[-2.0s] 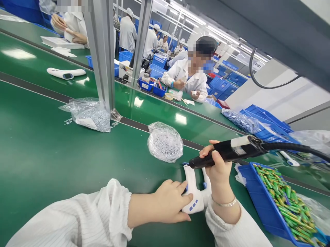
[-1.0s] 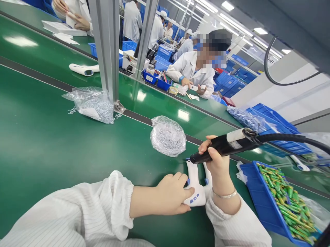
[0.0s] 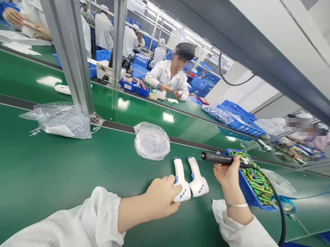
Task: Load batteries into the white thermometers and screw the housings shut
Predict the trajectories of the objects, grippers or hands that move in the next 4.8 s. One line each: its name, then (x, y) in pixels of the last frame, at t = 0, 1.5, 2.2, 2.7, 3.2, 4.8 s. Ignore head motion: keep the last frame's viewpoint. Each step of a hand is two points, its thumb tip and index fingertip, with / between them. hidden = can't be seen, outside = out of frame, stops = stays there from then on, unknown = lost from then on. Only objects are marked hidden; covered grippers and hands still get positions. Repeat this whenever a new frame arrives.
white thermometer: (181, 182) (172, 176) (179, 182) (185, 187) (182, 186) (182, 187)
pair of green batteries: hidden hidden (214, 154) (206, 167) (198, 167) hidden
left hand: (178, 202)/(179, 191) (175, 160)/(173, 162) unknown

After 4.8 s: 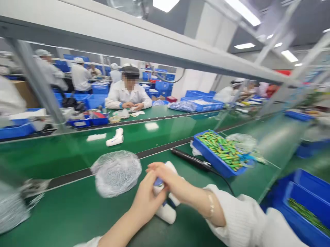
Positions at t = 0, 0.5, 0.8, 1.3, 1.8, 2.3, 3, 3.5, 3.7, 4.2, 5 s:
white thermometer: (164, 204) (226, 177) (225, 175) (148, 199) (190, 121) stops
white thermometer: (173, 180) (173, 180) (173, 180) (173, 180) (173, 180) (173, 180) (173, 180) (174, 185) (174, 186) (168, 185) (174, 193)
white thermometer: (115, 138) (115, 138) (115, 138) (115, 138) (115, 138) (144, 146) (147, 145) (153, 202) stops
right hand: (159, 168)/(152, 166) (156, 198)/(145, 175) (161, 210)/(143, 177) (149, 177)/(147, 164) (144, 139)/(146, 136) (151, 148)/(152, 143) (149, 147)/(150, 142) (189, 155)/(190, 152) (210, 144)/(213, 143) (210, 146)/(212, 145) (183, 153)/(180, 148)

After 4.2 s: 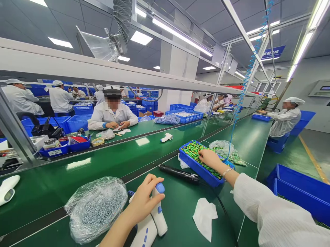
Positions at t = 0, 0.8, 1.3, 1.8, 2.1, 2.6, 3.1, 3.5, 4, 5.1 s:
white thermometer: (158, 209) (163, 217) (159, 221) (160, 223) (160, 222) (161, 222) (153, 223) (150, 210) (159, 201) (147, 197)
pair of green batteries: hidden (168, 173) (155, 183) (155, 186) (149, 185) (153, 183) hidden hidden hidden hidden
left hand: (161, 193)/(165, 182) (151, 174)/(161, 177) (143, 173)/(156, 177) (149, 174)/(157, 173) (142, 172)/(156, 180) (143, 173)/(157, 175) (131, 172)/(142, 185) (129, 172)/(136, 169) (139, 174)/(150, 168) (120, 172)/(131, 179)
right hand: (198, 156)/(200, 155) (170, 169)/(168, 164) (156, 177)/(153, 172) (154, 179)/(153, 182) (155, 180)/(152, 180) (156, 183)/(151, 179) (150, 173)/(138, 179) (140, 210)/(142, 206) (151, 200)/(147, 192) (140, 203)/(143, 194)

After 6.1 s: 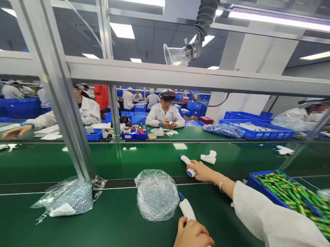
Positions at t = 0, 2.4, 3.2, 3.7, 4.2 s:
black electric screwdriver: hidden hidden hidden (286, 202) (291, 209)
white thermometer: (187, 210) hidden (210, 245) stops
white thermometer: (188, 165) hidden (244, 238) stops
left hand: outside (154, 199)/(153, 199) (164, 191)/(164, 194) (193, 189)/(185, 186) (186, 191)/(184, 186)

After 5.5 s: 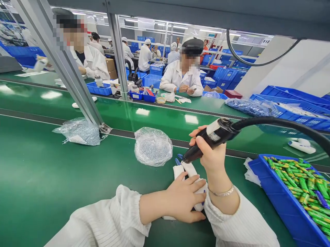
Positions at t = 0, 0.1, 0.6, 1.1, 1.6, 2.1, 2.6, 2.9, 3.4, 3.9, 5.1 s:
black electric screwdriver: (209, 139) (207, 140) (201, 138) (198, 139) (259, 143) (246, 149) (245, 151) (245, 152) (246, 151) (238, 151) (198, 140)
white thermometer: (178, 180) (178, 180) (178, 180) (178, 180) (178, 180) (178, 180) (178, 180) (178, 180) (178, 180) (178, 180) (178, 192)
white thermometer: (195, 180) (195, 181) (194, 180) (195, 179) (197, 187) stops
left hand: (205, 222)/(210, 202) (206, 221)/(209, 204) (207, 221)/(208, 203) (206, 219)/(208, 201) (159, 151)/(160, 153) (161, 149)/(162, 151) (173, 155)/(171, 157) (172, 155)/(172, 157) (172, 155)/(172, 156) (172, 155)/(171, 154) (187, 226)/(196, 204)
right hand: (196, 137)/(199, 130) (193, 137)/(196, 131) (187, 137)/(190, 133) (188, 135)/(190, 132) (240, 139)/(244, 128) (223, 145)/(228, 134) (222, 148)/(225, 136) (225, 148)/(228, 136) (226, 148)/(227, 136) (218, 148)/(221, 136) (182, 141)/(185, 136)

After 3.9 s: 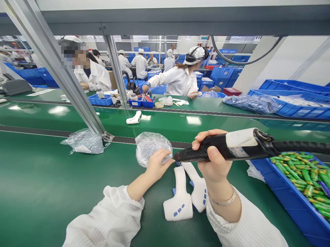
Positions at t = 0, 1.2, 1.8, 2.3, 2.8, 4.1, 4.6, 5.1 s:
black electric screwdriver: (225, 147) (193, 141) (196, 144) outside outside (327, 165) (326, 161) outside
white thermometer: (179, 198) (177, 191) (178, 185) (208, 161) (244, 120) stops
white thermometer: (198, 187) (198, 187) (198, 187) (215, 169) (268, 122) stops
white thermometer: (134, 118) (134, 118) (134, 118) (134, 118) hidden (222, 185) stops
left hand: (173, 157)/(171, 156) (193, 228)/(200, 205) (201, 228)/(197, 199) (199, 186)/(194, 170) unknown
right hand: (208, 145)/(210, 135) (178, 143)/(181, 138) (184, 141)/(186, 133) outside unknown

